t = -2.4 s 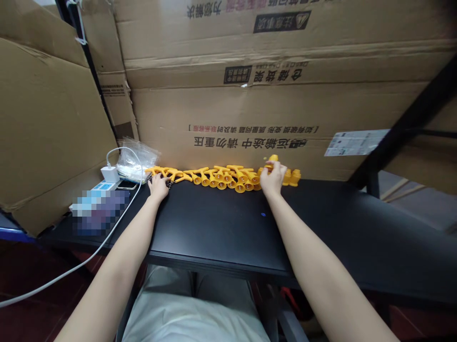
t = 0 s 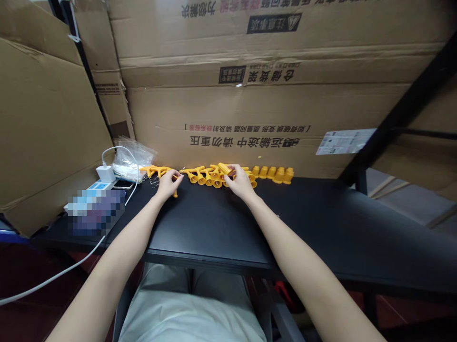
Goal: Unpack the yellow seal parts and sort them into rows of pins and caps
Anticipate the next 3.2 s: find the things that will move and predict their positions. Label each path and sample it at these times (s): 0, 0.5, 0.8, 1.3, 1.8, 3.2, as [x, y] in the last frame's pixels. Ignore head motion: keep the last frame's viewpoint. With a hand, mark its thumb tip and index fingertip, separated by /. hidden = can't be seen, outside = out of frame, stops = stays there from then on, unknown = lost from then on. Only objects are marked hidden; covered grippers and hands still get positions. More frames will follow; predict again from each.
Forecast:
yellow T-handled pin with metal spiral: [175, 181] [177, 192] [178, 191] [182, 184] [182, 183] [186, 183]
yellow cylindrical cap: [224, 169] [219, 171] [216, 176] [210, 182] [211, 180] [207, 182]
left hand: [182, 176]/[181, 178] [181, 181]/[177, 183] [177, 194]/[174, 193] [179, 186]/[179, 182] [179, 185]/[179, 181] [184, 187]/[187, 181]
right hand: [225, 176]/[226, 169] [223, 178]/[222, 170] [220, 181]/[219, 172] [216, 187]/[212, 178] [216, 185]/[213, 176] [211, 187]/[208, 178]

